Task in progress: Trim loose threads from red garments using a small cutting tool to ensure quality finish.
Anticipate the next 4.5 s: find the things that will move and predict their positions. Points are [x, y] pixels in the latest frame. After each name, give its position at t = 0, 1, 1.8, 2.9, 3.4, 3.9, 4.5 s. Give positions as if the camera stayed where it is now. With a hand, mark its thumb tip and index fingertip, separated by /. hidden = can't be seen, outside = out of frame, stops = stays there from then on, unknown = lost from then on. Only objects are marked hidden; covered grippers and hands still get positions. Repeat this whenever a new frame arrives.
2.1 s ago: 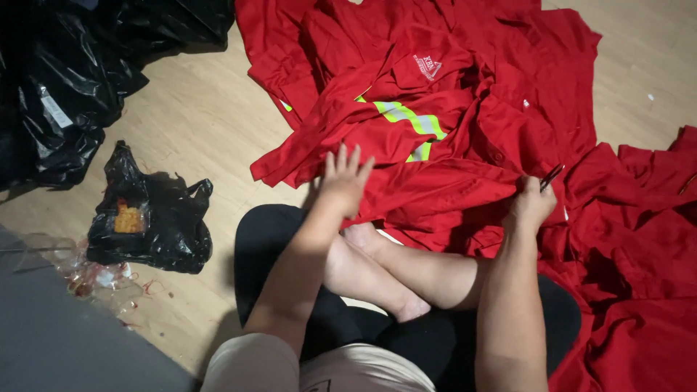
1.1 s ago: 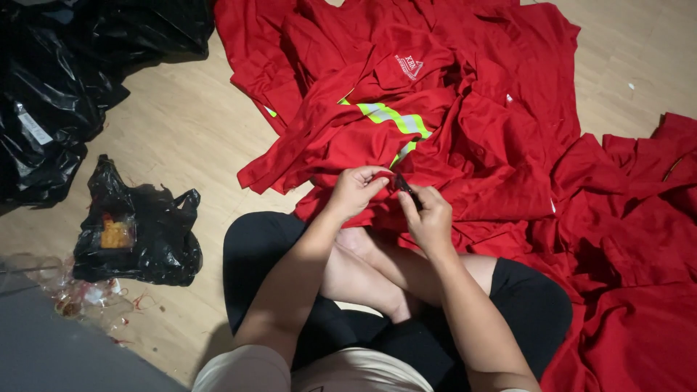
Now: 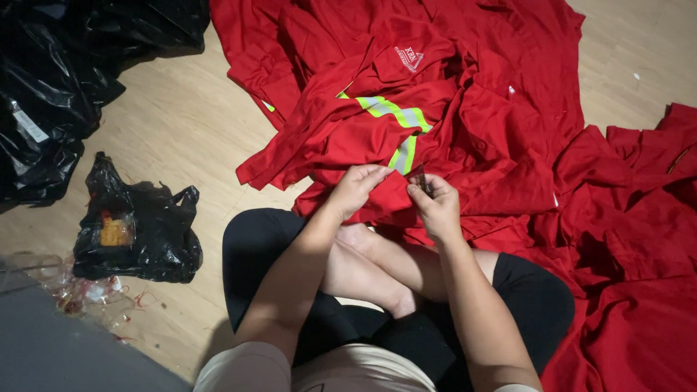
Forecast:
small black thread snips: [423, 183] [475, 169] [455, 170] [448, 167] [463, 167] [503, 161] [451, 166]
left hand: [386, 168]/[396, 169] [372, 149]/[364, 126] [383, 151]/[381, 154] [383, 178]/[384, 182] [367, 166]/[367, 167] [357, 161]/[358, 161] [415, 166]/[407, 142]
right hand: [408, 187]/[412, 179] [459, 163]/[469, 153] [441, 167]/[443, 162] [433, 164]/[440, 147] [455, 158]/[454, 157] [494, 155]/[481, 160] [433, 162]/[439, 154]

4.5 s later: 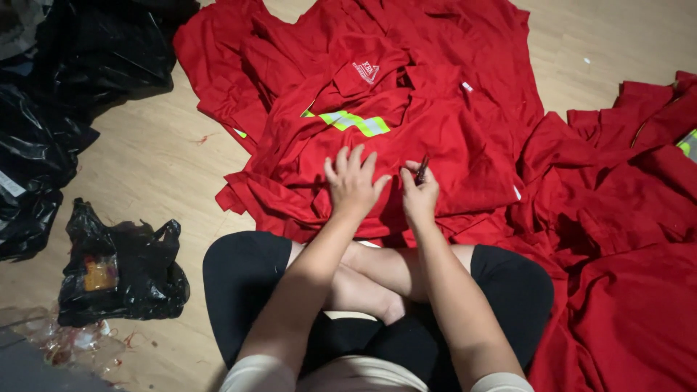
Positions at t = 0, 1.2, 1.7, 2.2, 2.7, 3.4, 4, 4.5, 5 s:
small black thread snips: [421, 171] [430, 165] [411, 170] [428, 166] [400, 176] [396, 174] [412, 175] [428, 166] [435, 165]
left hand: [386, 176]/[374, 154] [400, 169]/[390, 137] [385, 149]/[388, 149] [389, 153]/[385, 150] [385, 159]/[387, 153] [370, 150]/[373, 143] [375, 154]/[378, 144] [381, 241]/[378, 241] [397, 170]/[400, 147]
right hand: [404, 170]/[408, 161] [417, 166]/[422, 155] [399, 166]/[402, 158] [416, 160]/[412, 164] [402, 172]/[400, 170] [387, 173]/[395, 171] [402, 165]/[401, 166] [413, 169]/[429, 154] [421, 165]/[432, 155]

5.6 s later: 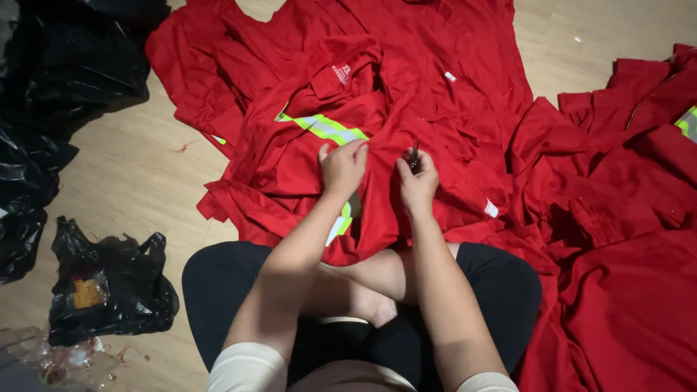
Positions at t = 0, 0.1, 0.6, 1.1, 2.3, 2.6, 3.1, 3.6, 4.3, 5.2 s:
small black thread snips: [415, 159] [402, 163] [358, 183] [382, 176] [389, 179] [463, 161] [482, 186] [423, 184] [421, 202] [423, 205]
red jacket with reflective stripes and logo: [357, 155] [354, 153] [347, 156] [346, 157] [352, 158] [354, 158] [361, 160] [346, 167] stops
left hand: [364, 147]/[365, 141] [350, 154]/[356, 145] [310, 188]/[311, 188] [312, 174]/[316, 174] [273, 166]/[230, 162] [318, 172]/[325, 199] [347, 185]/[346, 185] [309, 174]/[281, 164] [330, 188]/[333, 190] [341, 195]/[345, 196]
right hand: [399, 159]/[408, 150] [388, 164]/[397, 153] [348, 190]/[350, 176] [371, 181]/[378, 166] [380, 173]/[383, 166] [451, 149]/[456, 145] [459, 197]/[470, 177] [407, 192]/[410, 196] [408, 214]/[410, 214] [409, 218]/[415, 221]

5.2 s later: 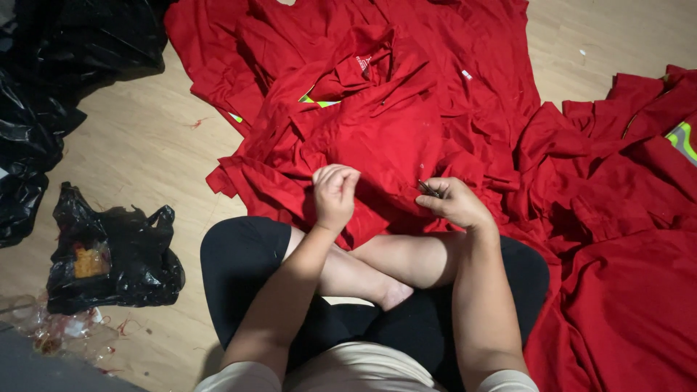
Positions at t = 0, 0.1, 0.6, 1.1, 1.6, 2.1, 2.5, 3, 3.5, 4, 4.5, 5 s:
small black thread snips: [430, 189] [430, 188] [425, 190] [376, 230] [423, 193] [371, 253] [427, 189] [391, 227] [416, 150] [489, 148] [406, 165] [411, 164]
left hand: [354, 173]/[357, 175] [363, 177]/[366, 171] [385, 196]/[386, 199] [376, 187]/[364, 198] [326, 159]/[332, 152] [309, 160]/[313, 160] [300, 150]/[303, 150] [290, 148]/[290, 144] [298, 146]/[301, 142] [293, 148]/[294, 145] [334, 155]/[319, 139] [367, 153]/[365, 122]
right hand: [416, 202]/[422, 204] [415, 199]/[423, 202] [412, 200]/[421, 204] [377, 242]/[367, 227] [419, 209]/[415, 182] [365, 270]/[368, 261] [415, 197]/[416, 182] [391, 248]/[380, 241] [387, 155]/[415, 130] [461, 143]/[476, 137] [390, 164]/[397, 157] [390, 160]/[399, 155]

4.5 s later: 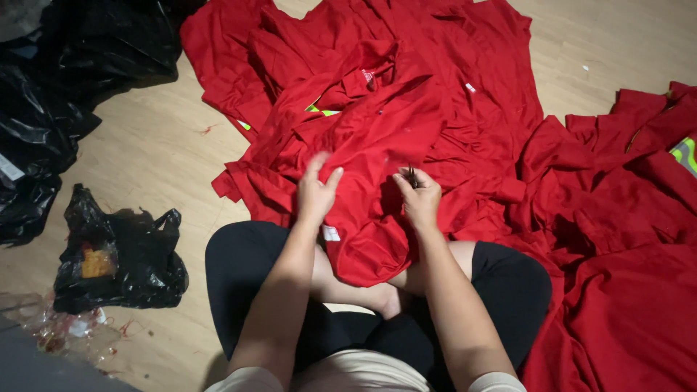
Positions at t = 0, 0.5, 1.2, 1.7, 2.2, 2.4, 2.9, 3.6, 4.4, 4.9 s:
small black thread snips: [411, 177] [415, 176] [455, 170] [424, 173] [468, 168] [468, 166] [430, 170] [456, 168] [436, 166] [418, 175]
left hand: [341, 166]/[326, 151] [373, 165]/[371, 135] [389, 211]/[402, 202] [389, 211]/[399, 204] [383, 209]/[393, 199] [391, 205]/[396, 184] [368, 163]/[371, 161] [384, 181]/[382, 183] [365, 165]/[354, 165] [320, 176]/[325, 173]
right hand: [395, 176]/[402, 169] [396, 173]/[404, 168] [434, 163]/[445, 160] [413, 179]/[419, 168] [450, 164]/[459, 164] [446, 161]/[455, 160] [408, 171]/[412, 164] [432, 161]/[441, 161] [418, 168]/[419, 160] [400, 173]/[404, 165]

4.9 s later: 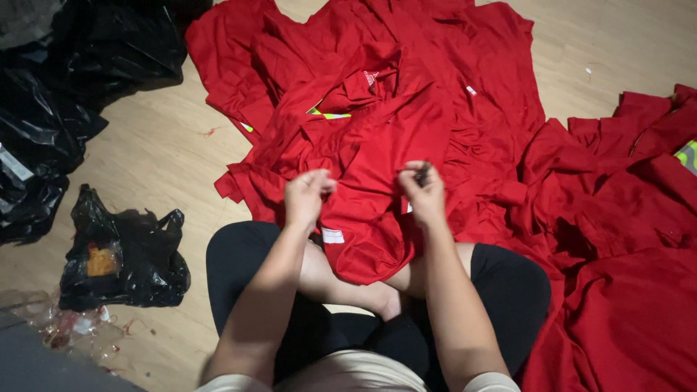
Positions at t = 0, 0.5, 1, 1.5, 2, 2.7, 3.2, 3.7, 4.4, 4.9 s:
small black thread snips: [421, 174] [364, 214] [457, 182] [483, 181] [519, 175] [515, 177] [527, 180] [516, 171] [578, 203] [387, 204]
left hand: [324, 175]/[329, 171] [361, 215]/[368, 210] [225, 160]/[245, 166] [402, 267]/[410, 219] [297, 169]/[299, 168] [361, 233]/[363, 202] [305, 173]/[310, 177] [314, 181]/[312, 170] [306, 167]/[298, 163] [326, 174]/[296, 162]
right hand: [403, 172]/[407, 164] [360, 220]/[360, 202] [439, 182]/[450, 170] [467, 182]/[475, 179] [499, 165]/[514, 156] [488, 170]/[499, 170] [497, 180]/[509, 187] [486, 172]/[500, 169] [581, 193]/[612, 202] [383, 212]/[378, 188]

